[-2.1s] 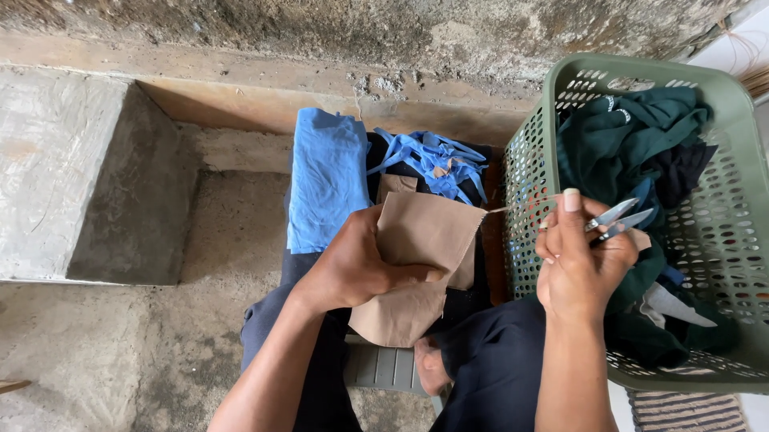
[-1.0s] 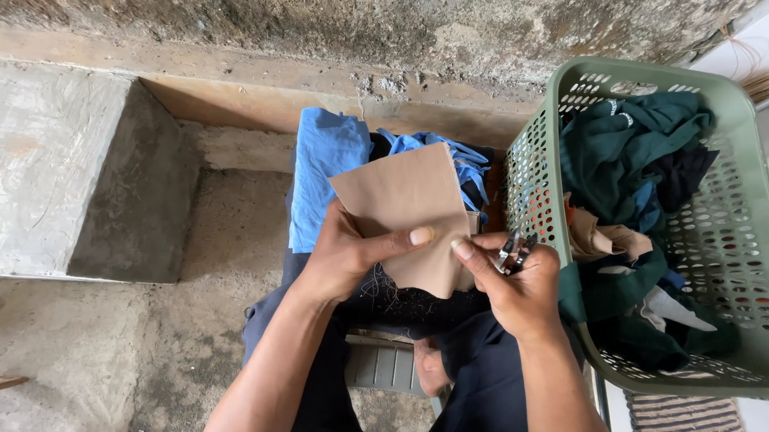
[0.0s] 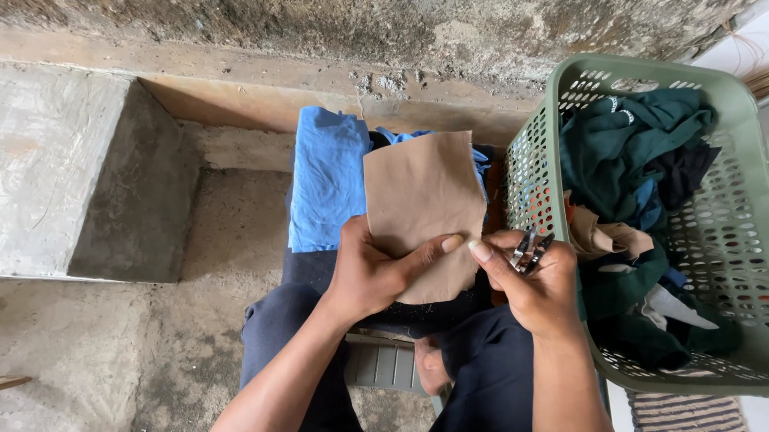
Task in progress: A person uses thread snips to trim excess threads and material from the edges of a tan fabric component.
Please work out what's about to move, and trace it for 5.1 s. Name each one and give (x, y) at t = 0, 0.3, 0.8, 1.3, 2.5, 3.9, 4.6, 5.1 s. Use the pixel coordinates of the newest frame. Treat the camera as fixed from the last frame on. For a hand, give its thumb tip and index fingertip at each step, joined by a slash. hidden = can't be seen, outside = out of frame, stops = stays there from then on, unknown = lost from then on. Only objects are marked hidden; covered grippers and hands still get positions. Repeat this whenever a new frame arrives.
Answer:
tan fabric piece: (425, 210) (418, 211) (418, 211) (424, 217) (400, 206) (410, 211) (399, 205) (396, 203)
metal thread snips: (529, 253) (532, 253) (525, 251) (545, 246) (506, 249) (515, 258) (520, 247) (500, 263)
left hand: (441, 253)/(413, 257) (435, 248)/(404, 254) (433, 249)/(404, 252) (436, 255)/(405, 260) (424, 235)/(405, 229) (435, 257)/(413, 226) (439, 241)/(418, 209) (430, 238)/(416, 212)
right hand: (478, 249)/(477, 249) (482, 245)/(478, 252) (480, 251)/(480, 235) (495, 232)/(494, 237) (465, 265)/(458, 234) (457, 246)/(458, 249) (475, 239)/(470, 258) (446, 277)/(456, 270)

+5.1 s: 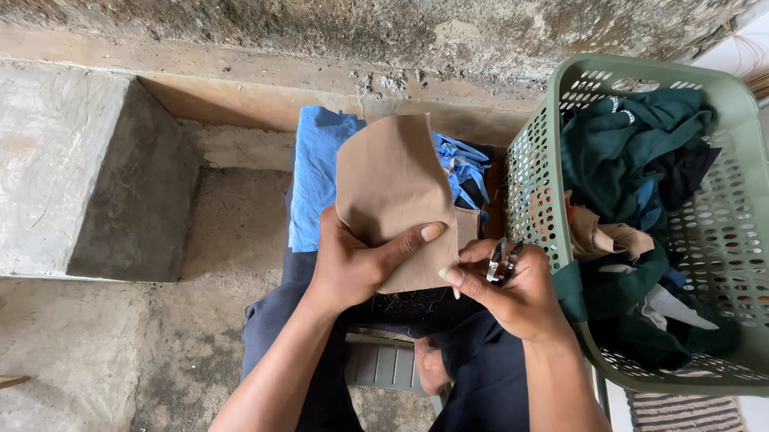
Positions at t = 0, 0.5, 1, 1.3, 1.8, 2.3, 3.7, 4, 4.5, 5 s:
tan fabric piece: (398, 202) (399, 199) (404, 204) (405, 204) (410, 210) (412, 217) (416, 217) (411, 215) stops
metal thread snips: (502, 263) (513, 259) (536, 252) (521, 244) (520, 254) (515, 252) (518, 265) (522, 263) (513, 260) (554, 238)
left hand: (432, 237)/(418, 211) (434, 262)/(415, 207) (432, 263)/(411, 209) (434, 266)/(412, 210) (438, 266)/(418, 213) (456, 276)/(432, 218) (448, 272)/(434, 218) (445, 270)/(432, 214) (445, 272)/(432, 217) (440, 274)/(427, 220)
right hand: (448, 276)/(458, 269) (459, 259)/(461, 271) (485, 244)/(482, 251) (484, 248)/(478, 225) (468, 248)/(473, 262) (472, 246)/(473, 261) (474, 262)/(463, 264) (477, 263)/(470, 270) (463, 261)/(455, 263) (505, 229)/(509, 248)

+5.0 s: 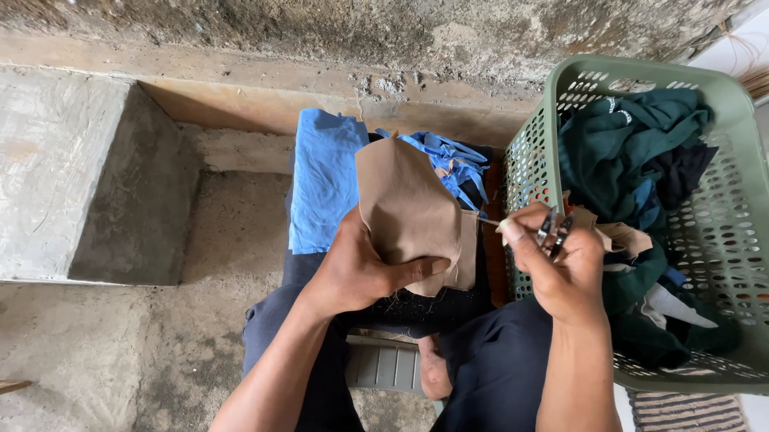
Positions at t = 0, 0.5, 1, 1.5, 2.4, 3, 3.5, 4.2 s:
tan fabric piece: (407, 214) (404, 213) (392, 195) (399, 199) (410, 221) (386, 189) (386, 187) (392, 195)
metal thread snips: (552, 236) (640, 216) (507, 246) (534, 239) (651, 219) (487, 258) (504, 255) (547, 241)
left hand: (439, 272)/(425, 219) (427, 269)/(409, 217) (429, 256)/(407, 201) (424, 264)/(406, 206) (416, 281)/(404, 207) (425, 236)/(399, 200) (428, 246)/(403, 211) (433, 258)/(404, 207)
right hand: (503, 228)/(507, 246) (610, 186)/(597, 201) (463, 254)/(462, 240) (487, 230)/(481, 243) (628, 183)/(610, 198) (438, 274)/(432, 253) (444, 260)/(446, 259) (498, 232)/(492, 234)

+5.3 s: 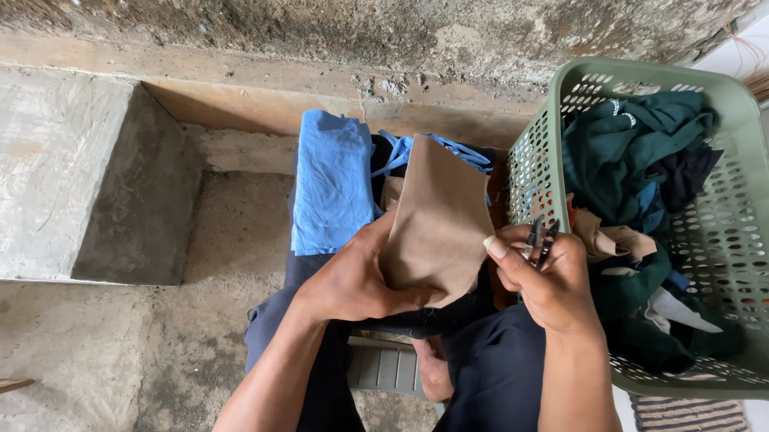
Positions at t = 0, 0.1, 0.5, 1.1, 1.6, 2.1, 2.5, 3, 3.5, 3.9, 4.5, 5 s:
tan fabric piece: (439, 223) (440, 220) (429, 228) (429, 228) (440, 235) (435, 236) (437, 237) (436, 238) (428, 230) (431, 234) stops
metal thread snips: (540, 244) (545, 243) (531, 262) (572, 244) (605, 235) (580, 224) (556, 246) (571, 237) (588, 223) (541, 250) (576, 236) (542, 250)
left hand: (437, 296)/(438, 212) (440, 301)/(441, 232) (442, 251)/(429, 237) (439, 243)/(416, 252) (442, 255)/(391, 263) (431, 262)/(412, 266) (431, 266)/(413, 270) (426, 266)/(410, 266) (432, 252)/(368, 257) (424, 263)/(406, 263) (425, 266)/(406, 267) (445, 272)/(435, 242)
right hand: (492, 245)/(488, 250) (497, 241)/(490, 246) (471, 254)/(474, 266) (515, 227)/(512, 224) (553, 211)/(559, 246) (536, 224)/(534, 189) (504, 237)/(501, 233) (527, 224)/(518, 227) (536, 207)/(538, 183) (491, 243)/(484, 238) (528, 220)/(525, 221) (497, 235)/(487, 238)

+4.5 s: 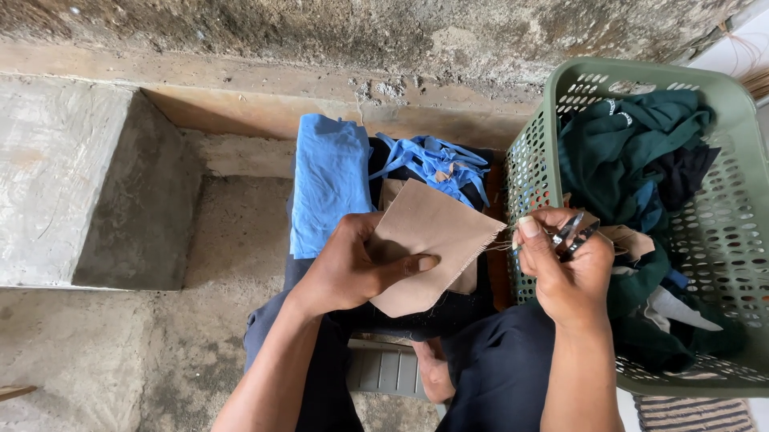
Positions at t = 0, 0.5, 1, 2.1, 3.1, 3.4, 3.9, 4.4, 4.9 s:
tan fabric piece: (430, 244) (428, 241) (436, 272) (423, 272) (384, 231) (408, 216) (409, 193) (408, 196) (397, 193)
metal thread snips: (572, 236) (537, 251) (533, 253) (518, 256) (495, 267) (523, 257) (530, 276) (518, 268) (490, 291)
left hand: (421, 267)/(402, 269) (441, 274)/(430, 243) (446, 261)/(453, 250) (440, 248)/(428, 255) (352, 169)/(358, 175) (290, 179)/(398, 170) (446, 246)/(428, 219) (453, 256)/(438, 219) (452, 265)/(429, 235)
right hand: (524, 221)/(520, 222) (492, 237)/(483, 240) (489, 245)/(479, 248) (476, 245)/(471, 252) (436, 286)/(441, 284) (461, 258)/(464, 254) (467, 264)/(471, 252) (509, 274)/(487, 228) (506, 287)/(469, 274)

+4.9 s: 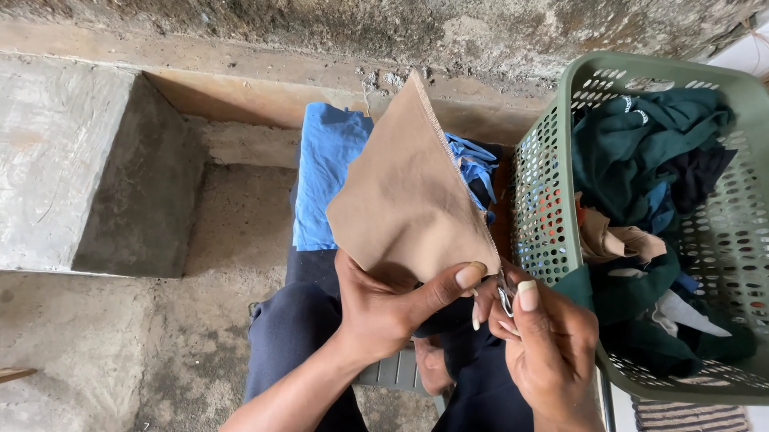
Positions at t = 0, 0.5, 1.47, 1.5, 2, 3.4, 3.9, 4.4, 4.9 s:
tan fabric piece: (412, 192) (416, 196) (447, 199) (447, 201) (469, 220) (448, 232) (415, 203) (437, 217) (458, 217)
metal thread snips: (506, 296) (534, 285) (648, 248) (650, 247) (589, 262) (679, 252) (517, 256) (542, 264) (562, 277)
left hand: (469, 270)/(446, 237) (474, 269)/(446, 225) (482, 292)/(458, 255) (482, 294)/(457, 261) (475, 324)/(467, 264) (438, 244)/(378, 270) (404, 196)/(403, 220) (384, 204)/(425, 205) (485, 261)/(473, 257)
right hand: (524, 293)/(483, 278) (546, 297)/(508, 253) (623, 232)/(610, 208) (626, 236)/(615, 197) (530, 251)/(530, 258) (651, 221)/(637, 224) (484, 257)/(474, 248) (474, 261)/(480, 256) (498, 259)/(504, 253)

